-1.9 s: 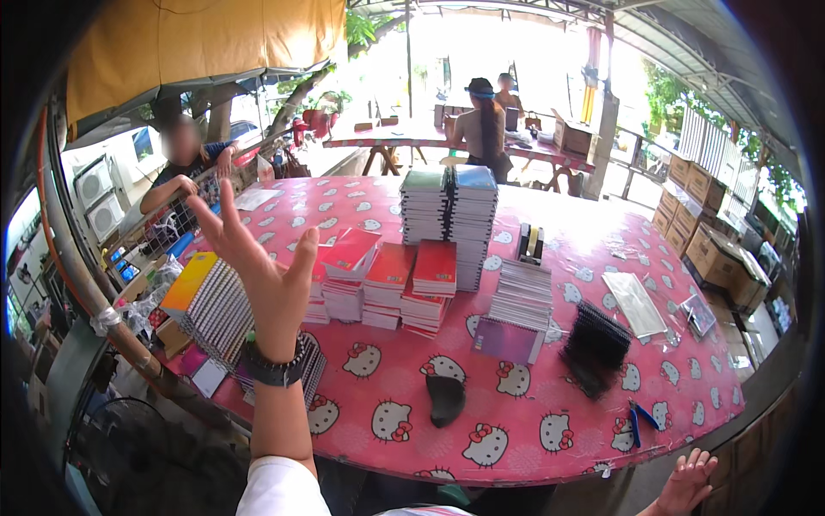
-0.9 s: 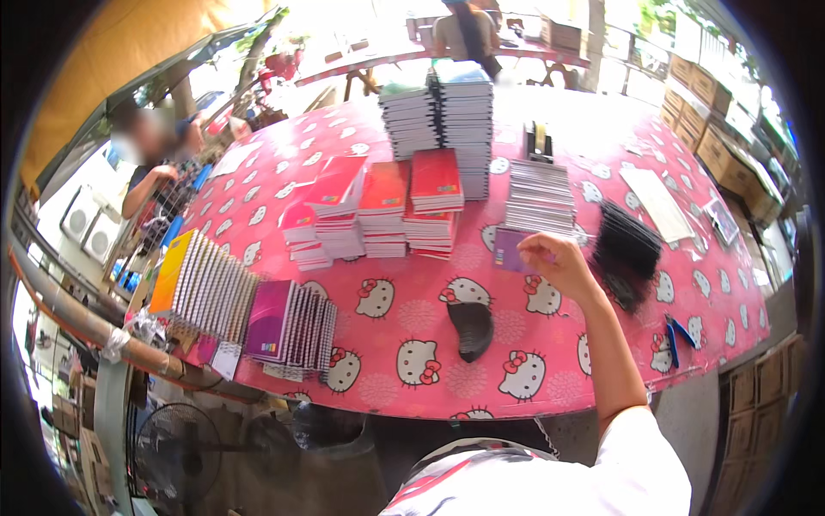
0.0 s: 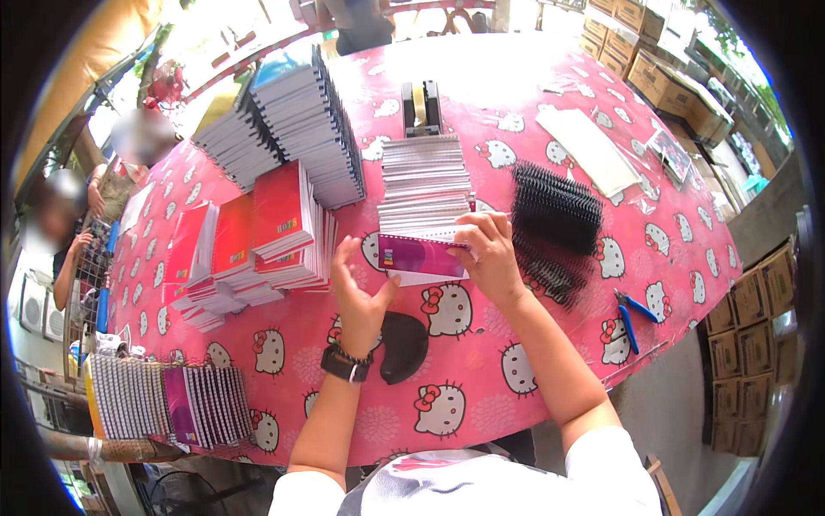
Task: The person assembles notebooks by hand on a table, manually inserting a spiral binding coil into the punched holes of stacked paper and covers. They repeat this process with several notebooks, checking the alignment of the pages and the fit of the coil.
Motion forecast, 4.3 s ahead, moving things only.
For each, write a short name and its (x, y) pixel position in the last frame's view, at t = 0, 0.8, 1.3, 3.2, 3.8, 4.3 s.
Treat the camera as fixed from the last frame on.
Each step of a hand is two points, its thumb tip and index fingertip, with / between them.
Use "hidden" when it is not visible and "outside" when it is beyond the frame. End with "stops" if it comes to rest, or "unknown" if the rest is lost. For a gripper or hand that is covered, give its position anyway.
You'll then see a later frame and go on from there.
purple-covered notebook of punched pages: (424, 257) (415, 277) (409, 306) (384, 332) (381, 349) (390, 364)
black spiral binding coil: hidden hidden hidden hidden (529, 298) (471, 360)
loose purple punched cover: hidden hidden (452, 300) (439, 259) stops
left hand: (400, 281)/(350, 242) (401, 283)/(400, 263) (392, 297)/(396, 270) (400, 332)/(413, 314) (408, 345)/(419, 335) (414, 359)/(419, 353)
right hand: (455, 250)/(459, 238) (478, 298)/(451, 270) (473, 285)/(455, 278) (530, 259)/(539, 246) (511, 287)/(505, 269) (458, 364)/(451, 354)

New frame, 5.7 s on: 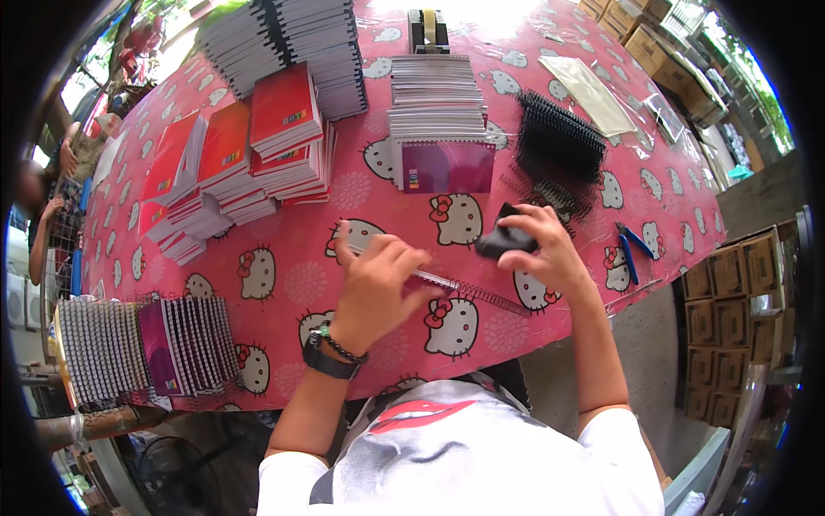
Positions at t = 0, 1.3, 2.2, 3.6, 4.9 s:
purple-covered notebook of punched pages: (402, 268) (418, 274) (410, 278) (407, 274) (423, 278)
black curved rubber pad: (508, 235) (449, 259) (459, 251) (409, 255) (435, 221)
black spiral binding coil: (490, 298) (445, 277) (464, 297) (453, 291) (459, 256)
left hand: (442, 289)/(427, 272) (422, 284)/(387, 255) (413, 285)/(385, 255) (428, 286)/(390, 242) (430, 277)/(424, 258)
right hand: (498, 273)/(499, 233) (489, 266)/(458, 249) (470, 304)/(472, 242) (428, 273)/(428, 240) (447, 269)/(451, 237)

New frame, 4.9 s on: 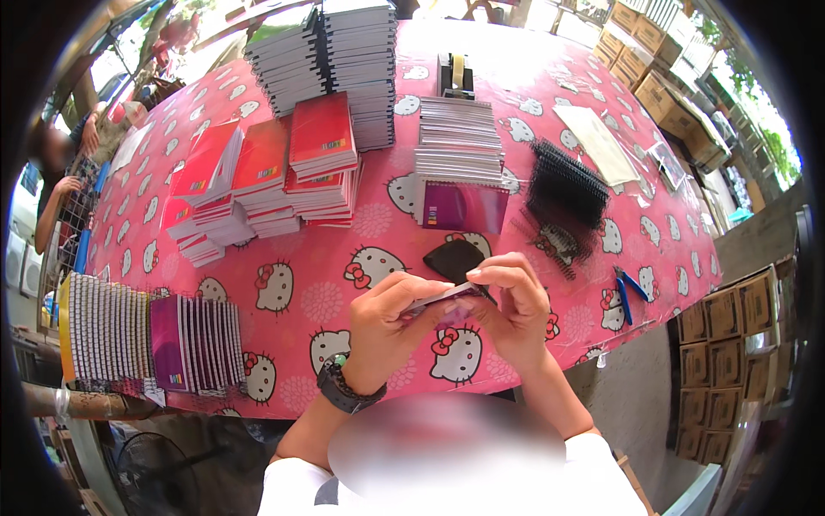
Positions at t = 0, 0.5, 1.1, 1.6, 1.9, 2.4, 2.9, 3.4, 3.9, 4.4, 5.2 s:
purple-covered notebook of punched pages: (441, 304) (451, 301) (452, 298) (432, 265) (406, 262) (419, 267) (389, 278) (372, 271) (376, 271) (374, 273) (371, 288)
black spiral binding coil: (474, 288) (471, 289) (451, 268) (436, 253) (427, 244) (423, 246) (418, 249) (400, 250) (400, 251) (403, 255) (409, 299)
left hand: (446, 304)/(444, 286) (456, 307)/(459, 290) (438, 292)/(427, 270) (421, 288)/(397, 256) (393, 281)/(366, 254) (423, 290)/(405, 259) (386, 291)/(391, 274) (364, 278)/(366, 258) (357, 276)/(357, 254) (356, 280)/(354, 258) (361, 290)/(359, 273)
right hand: (463, 299)/(470, 270) (473, 302)/(481, 270) (479, 286)/(484, 253) (458, 260)/(454, 244) (436, 274)/(436, 253) (434, 302)/(435, 223) (420, 289)/(460, 209) (436, 290)/(429, 281) (453, 289)/(448, 271) (446, 302)/(446, 277) (458, 301)/(455, 251)

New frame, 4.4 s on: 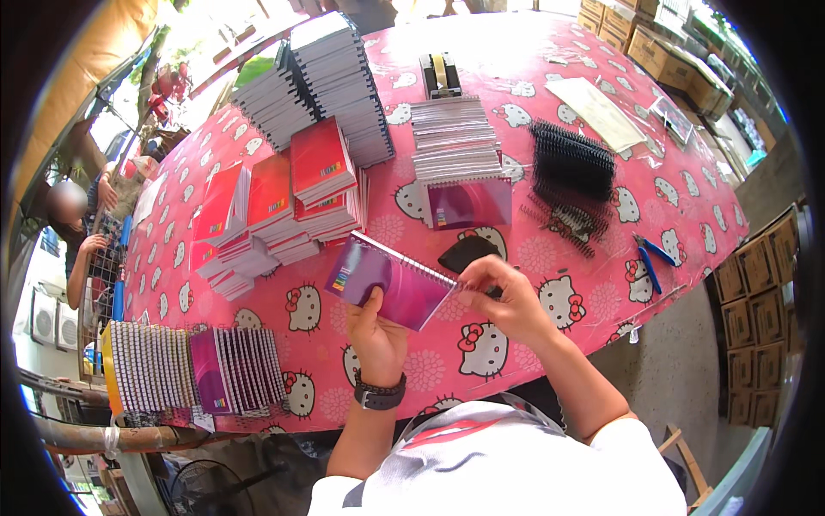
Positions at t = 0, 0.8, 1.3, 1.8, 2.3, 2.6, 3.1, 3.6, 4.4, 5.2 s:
purple-covered notebook of punched pages: (391, 281) (394, 296) (387, 287) (387, 281) (376, 269) (384, 267) (387, 273) (402, 277) (431, 257) (417, 257)
black curved rubber pad: (469, 255) (457, 258) (436, 305) (449, 275) (482, 250) stops
black spiral binding coil: (415, 261) (432, 301) (412, 270) (415, 265) (458, 285) (455, 269) (471, 277) (484, 281) hidden hidden
left hand: (375, 291)/(370, 270) (385, 299)/(381, 284) (384, 294)/(375, 272) (381, 285)/(368, 259) (369, 278)/(351, 255) (370, 277)/(356, 251) (376, 281)/(364, 257) (388, 284)/(381, 261) (423, 267)/(409, 243) (414, 258)/(400, 240)
right hand: (463, 299)/(461, 275) (480, 296)/(470, 247) (439, 330)/(441, 275) (445, 317)/(451, 258) (473, 277)/(489, 229) (455, 281)/(454, 265) (455, 280)/(458, 261) (475, 276)/(473, 270) (485, 244)/(486, 225) (425, 274)/(423, 247)

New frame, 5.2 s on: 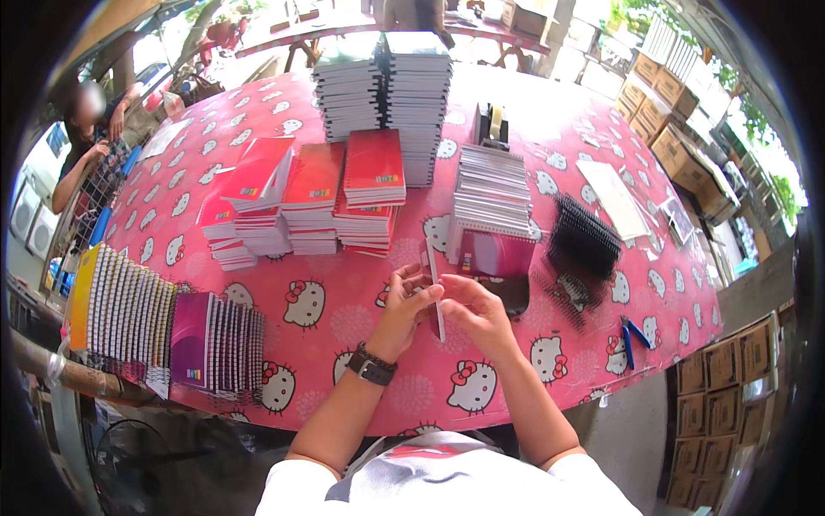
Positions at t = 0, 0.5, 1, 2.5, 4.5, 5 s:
purple-covered notebook of punched pages: (434, 286) (441, 291) (457, 295) (445, 299) stops
left hand: (434, 286)/(418, 266) (436, 287)/(423, 271) (431, 285)/(424, 275) (406, 288)/(417, 278) (446, 310)/(432, 278) (444, 309)/(432, 278)
right hand: (441, 304)/(443, 279) (448, 311)/(446, 294) (474, 304)/(479, 280) (470, 276)/(467, 271) (449, 289)/(448, 276) (441, 295)/(454, 265)

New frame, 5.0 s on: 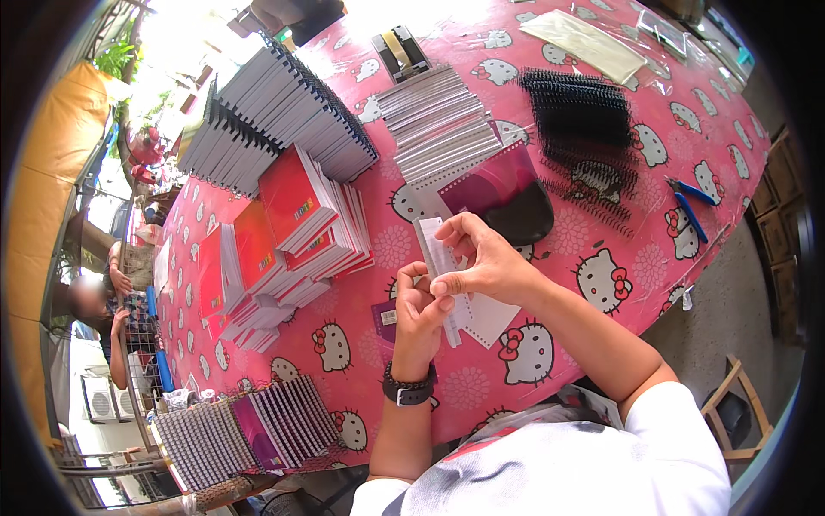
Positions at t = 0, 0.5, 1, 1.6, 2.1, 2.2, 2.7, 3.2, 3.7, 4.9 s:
left hand: (449, 296)/(426, 262) (444, 295)/(425, 262) (440, 294)/(429, 263) (419, 292)/(424, 257) (427, 292)/(418, 257) (439, 293)/(417, 263) (451, 298)/(418, 265) (445, 300)/(420, 263) (426, 296)/(425, 256) (446, 297)/(420, 262)
right hand: (431, 292)/(440, 234) (431, 289)/(439, 235) (431, 282)/(439, 236) (431, 275)/(439, 230) (437, 266)/(432, 251) (435, 271)/(436, 260) (435, 287)/(449, 259) (432, 282)/(446, 257) (433, 270)/(441, 248) (432, 280)/(446, 253)

